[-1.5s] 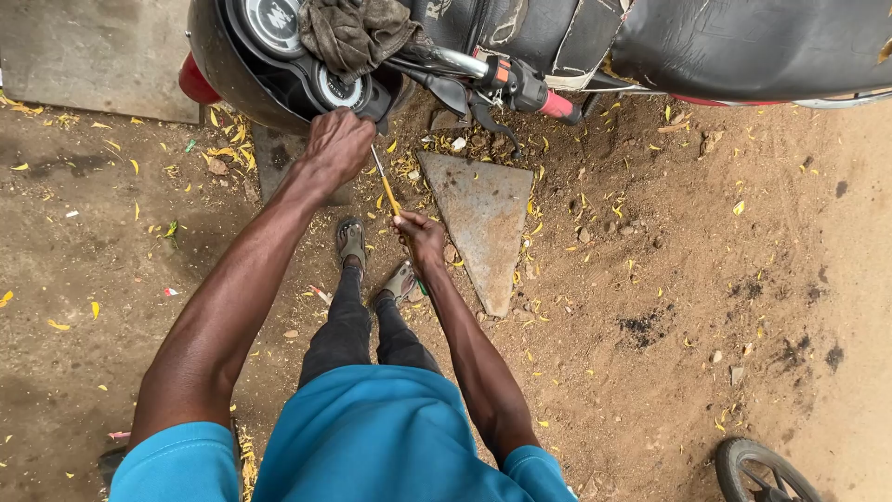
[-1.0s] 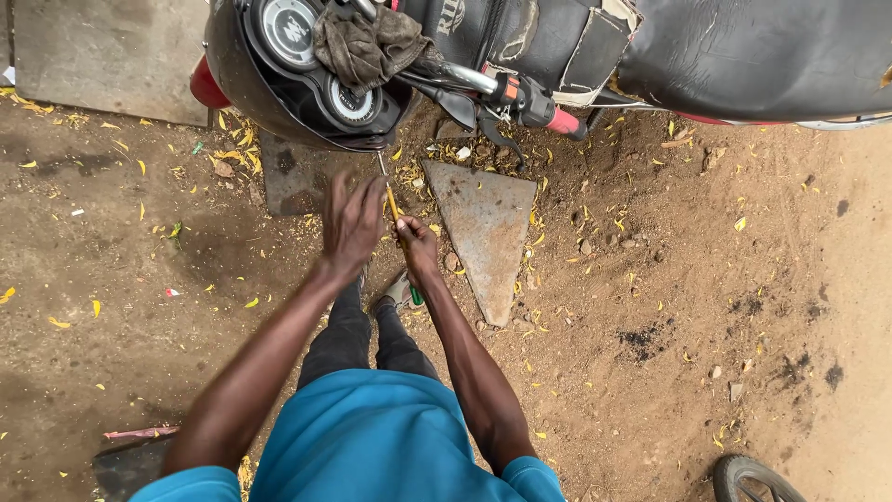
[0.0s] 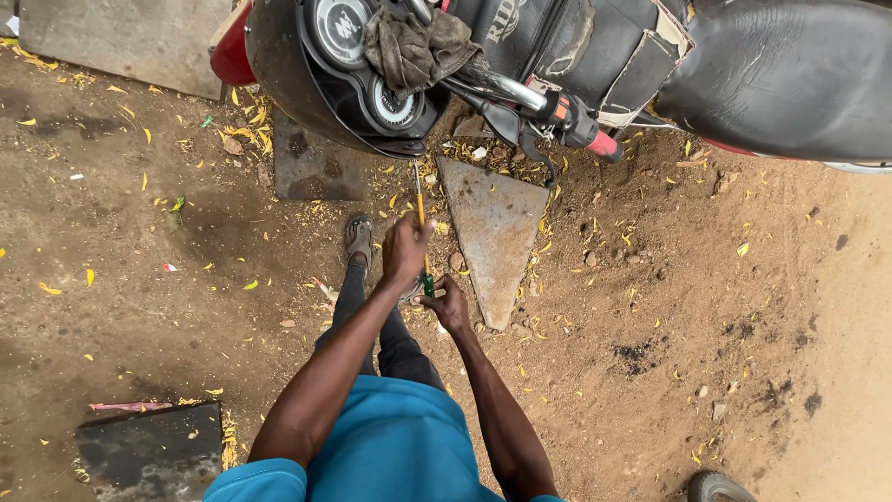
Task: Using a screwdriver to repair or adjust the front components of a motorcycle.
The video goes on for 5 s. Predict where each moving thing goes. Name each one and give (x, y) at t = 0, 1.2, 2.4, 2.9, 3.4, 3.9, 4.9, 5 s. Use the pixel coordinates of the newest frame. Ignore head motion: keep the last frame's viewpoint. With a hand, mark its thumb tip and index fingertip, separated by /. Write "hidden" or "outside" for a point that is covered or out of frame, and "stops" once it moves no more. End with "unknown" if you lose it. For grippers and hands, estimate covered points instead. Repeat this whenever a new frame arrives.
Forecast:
left hand: (426, 225)/(421, 216) (415, 234)/(419, 231) (423, 220)/(431, 217) (419, 216)/(425, 220) (418, 216)/(424, 220) (421, 214)/(427, 214) (423, 204)/(430, 206) (420, 203)/(432, 205)
right hand: (417, 298)/(432, 289) (420, 296)/(421, 284) (424, 290)/(419, 281) (428, 266)/(422, 255) (428, 276)/(422, 267) stops

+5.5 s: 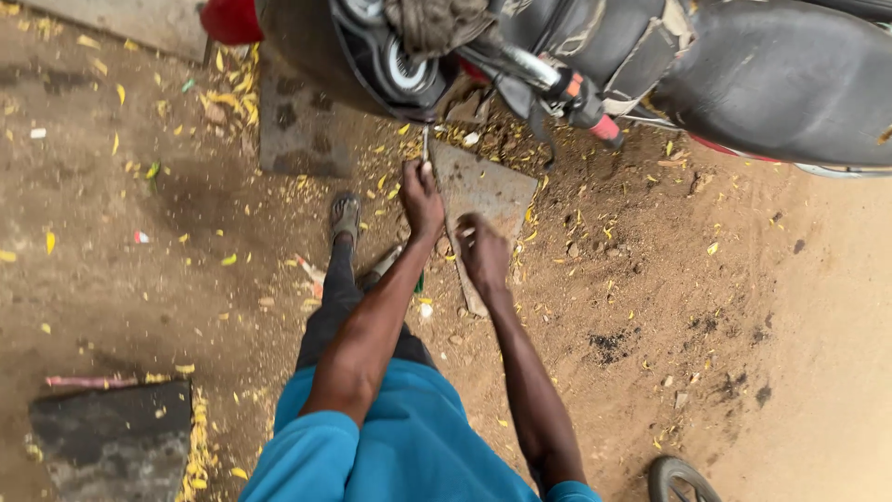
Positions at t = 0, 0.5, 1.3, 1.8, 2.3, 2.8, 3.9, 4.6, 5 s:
long yellow screwdriver with green handle: (424, 212) (404, 208) (424, 209) (420, 217) (421, 220) (421, 219) (373, 189) (367, 179) (369, 175)
left hand: (427, 168)/(425, 164) (413, 169)/(412, 158) (419, 162)/(431, 163) (417, 166)/(421, 166) (420, 162)/(427, 163) (422, 155)/(426, 154) (434, 146)/(435, 117) stops
right hand: (462, 230)/(462, 222) (240, 431)/(194, 442) (427, 237)/(420, 231) (424, 243)/(417, 237) (421, 244)/(423, 241) (416, 239)/(420, 237) (440, 149)/(437, 144) (445, 152)/(438, 139) (450, 151)/(441, 149)

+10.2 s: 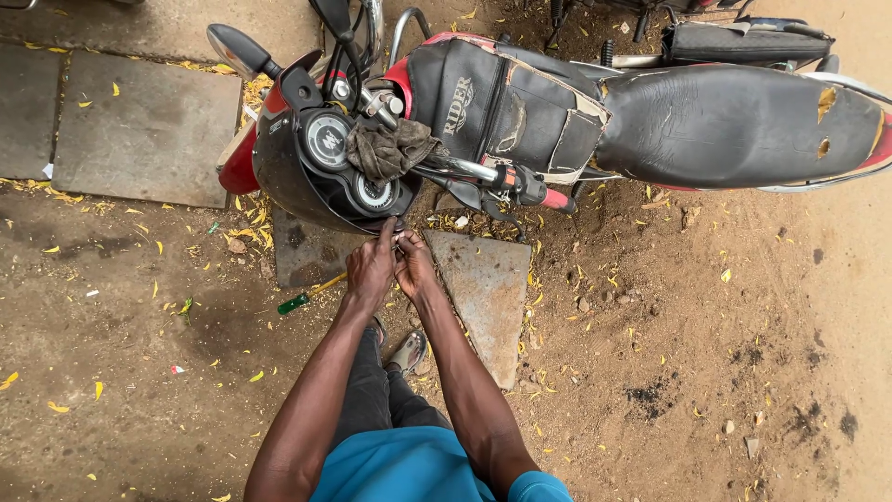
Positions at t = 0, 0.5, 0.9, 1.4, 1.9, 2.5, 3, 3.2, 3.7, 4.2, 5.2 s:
long yellow screwdriver with green handle: (339, 278) (339, 282) (337, 279) (336, 278) (333, 280) (343, 289) hidden hidden hidden (149, 367) (117, 180)
left hand: (390, 249)/(387, 215) (389, 252)/(388, 218) (388, 244)/(384, 216) (380, 252)/(381, 222) (377, 255)/(380, 231) (389, 256)/(383, 232) (423, 282)/(421, 273) (427, 278)/(424, 279) (388, 292)/(397, 289) (30, 327)/(38, 334) (100, 156)/(134, 180)
right hand: (399, 235)/(395, 230) (403, 236)/(397, 231) (399, 245)/(405, 236) (420, 220)/(408, 210) (400, 238)/(392, 221) (441, 228)/(443, 222) (424, 290)/(423, 268) (429, 289)/(438, 265) (414, 302)/(416, 280) (195, 368)/(198, 362) (153, 229)/(147, 211)

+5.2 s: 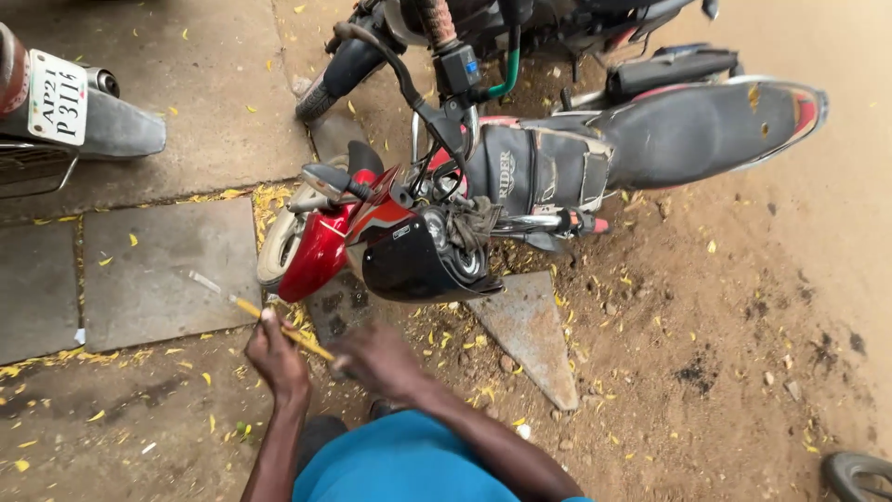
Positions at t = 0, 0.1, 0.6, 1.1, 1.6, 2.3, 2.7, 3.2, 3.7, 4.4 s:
long yellow screwdriver with green handle: (290, 333) (293, 308) (356, 189) (377, 170) (383, 164) (375, 168) (381, 164) (383, 167) stops
dirty grey-brown rag: (477, 220) (477, 220) (479, 167) (381, 211) (388, 219) (480, 259) (503, 235) (486, 248) (469, 261) (429, 243)
left hand: (264, 317)/(287, 329) (268, 282)/(292, 296) (384, 171)/(376, 169) (409, 166)/(411, 160) (413, 163)/(414, 159) (409, 162)/(411, 158) (408, 162)/(410, 157) (412, 165)/(412, 161) stops
right hand: (337, 365)/(330, 352) (414, 278)/(397, 273) (476, 183)/(484, 178) (376, 234)/(379, 221) (373, 233)/(377, 220) (484, 253)/(495, 263) (483, 225)/(489, 226) (480, 262)/(475, 247) (491, 260)/(493, 266) (417, 245)/(433, 246)

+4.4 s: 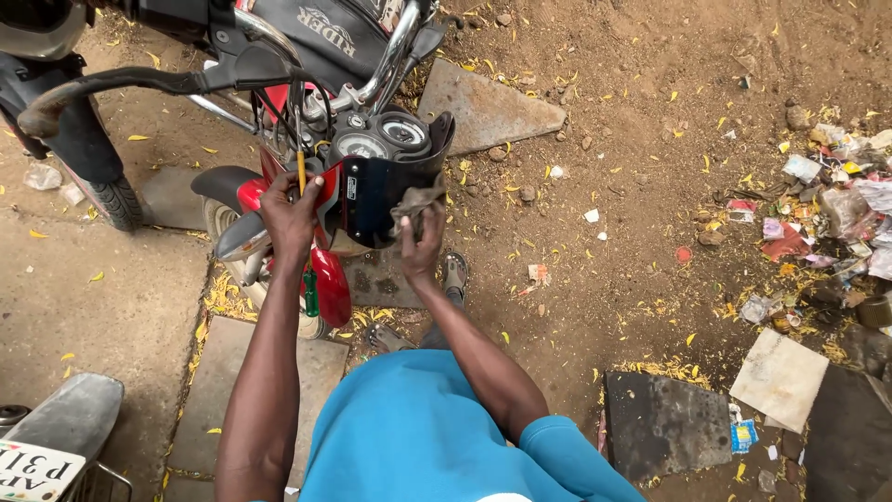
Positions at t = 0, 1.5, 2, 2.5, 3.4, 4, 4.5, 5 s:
long yellow screwdriver with green handle: (305, 216) (292, 182) (244, 228) (246, 256) (291, 265) (298, 246) (278, 276) (309, 289)
dirty grey-brown rag: (418, 205) (371, 231) (310, 182) (326, 211) (308, 114) (149, 176) stops
left hand: (318, 180)/(313, 177) (307, 139)/(300, 137) (263, 194)/(253, 182) (261, 236)/(253, 228) (297, 243)/(291, 238) (306, 228)/(299, 220) (292, 254)/(291, 243) (322, 265)/(322, 252)
right hand: (409, 217)/(415, 200) (379, 218)/(351, 223) (334, 180)/(340, 168) (350, 199)/(337, 199) (341, 113)/(348, 94) (395, 273)/(345, 260) (291, 438)/(206, 431) (363, 376)/(354, 340)

